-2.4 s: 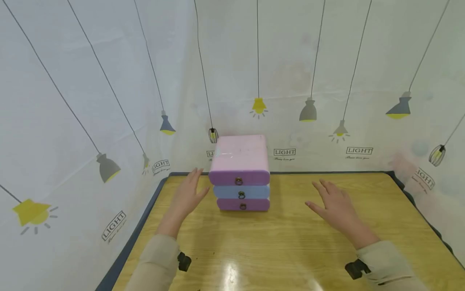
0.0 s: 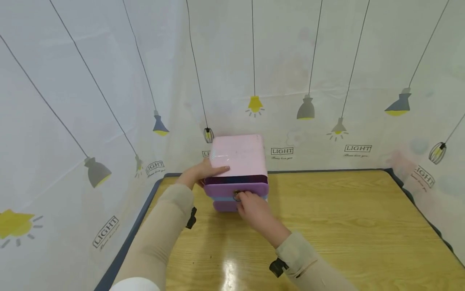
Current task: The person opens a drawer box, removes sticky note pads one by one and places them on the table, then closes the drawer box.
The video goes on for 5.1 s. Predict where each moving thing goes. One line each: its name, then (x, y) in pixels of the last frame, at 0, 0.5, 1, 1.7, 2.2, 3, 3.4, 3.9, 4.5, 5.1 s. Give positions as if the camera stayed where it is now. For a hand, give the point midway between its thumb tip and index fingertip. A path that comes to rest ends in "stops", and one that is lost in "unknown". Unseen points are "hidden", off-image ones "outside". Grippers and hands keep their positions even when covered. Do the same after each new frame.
purple drawer with metal pull: (235, 187) (236, 193) (236, 196) (235, 203) stops
blue sticky note pad: hidden (230, 196) (230, 196) (230, 196) (230, 196) (230, 196) (230, 196) (233, 211) stops
right hand: (238, 199) (237, 208) (239, 212) (241, 226) (236, 232) (237, 207) (236, 197) stops

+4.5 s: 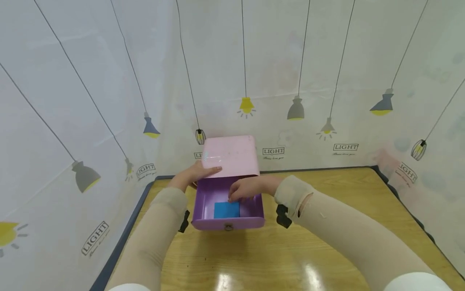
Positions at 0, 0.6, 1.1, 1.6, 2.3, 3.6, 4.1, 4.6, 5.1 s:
blue sticky note pad: (227, 210) (226, 209) (227, 210) (240, 202) (264, 186) (285, 198) (284, 202) stops
right hand: (229, 198) (230, 196) (233, 204) (240, 191) (264, 177) (290, 194) (289, 199) (289, 202) (289, 206)

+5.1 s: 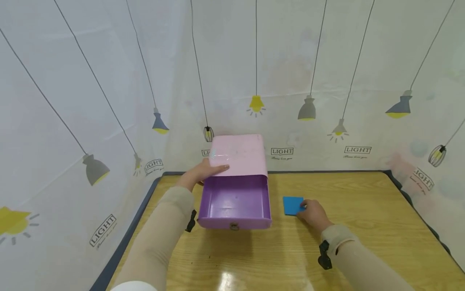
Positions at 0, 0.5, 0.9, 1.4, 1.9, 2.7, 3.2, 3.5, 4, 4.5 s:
purple drawer with metal pull: (235, 205) (235, 205) (235, 205) (235, 205) (235, 205) (234, 203) (233, 199) (234, 197) (235, 190) (235, 185)
right hand: (296, 207) (290, 204) (280, 205) (275, 212) (271, 222) (268, 217) (264, 206) (264, 200) (264, 190) (264, 184)

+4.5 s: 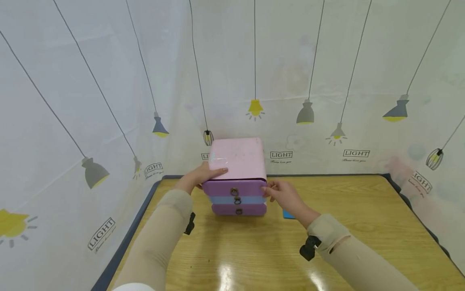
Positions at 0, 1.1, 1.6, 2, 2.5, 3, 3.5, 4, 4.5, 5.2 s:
light blue drawer: (238, 200) (238, 200) (238, 200) (238, 200) (238, 200) (237, 197) (237, 200) (238, 205) (238, 209) (237, 213)
right hand: (263, 187) (263, 182) (262, 187) (248, 203) (240, 208) (239, 207) (240, 210) (238, 218) (241, 226) (243, 233)

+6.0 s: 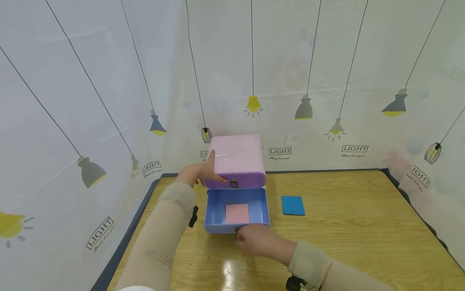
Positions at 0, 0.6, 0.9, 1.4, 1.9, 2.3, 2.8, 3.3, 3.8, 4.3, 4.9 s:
pink sticky note pad: (237, 213) (237, 213) (237, 213) (237, 213) (235, 215) (232, 215) (233, 216) (232, 217) (231, 217) (228, 219) (237, 217)
right hand: (240, 241) (238, 222) (238, 209) (239, 201) (238, 202) (239, 205) (236, 204) (234, 206) (232, 205) (232, 207) (243, 202)

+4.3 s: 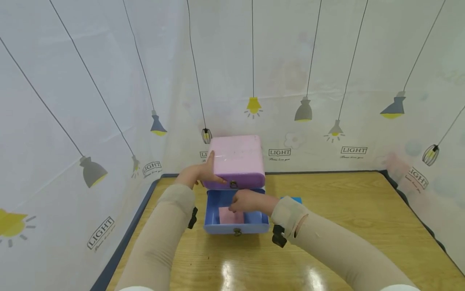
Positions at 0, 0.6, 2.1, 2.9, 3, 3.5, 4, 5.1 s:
pink sticky note pad: (231, 215) (238, 213) (295, 214) (318, 219) (319, 220) (319, 220) (316, 213) (312, 207)
right hand: (232, 207) (242, 202) (296, 203) (316, 214) (317, 216) (317, 218) (316, 213) (313, 207)

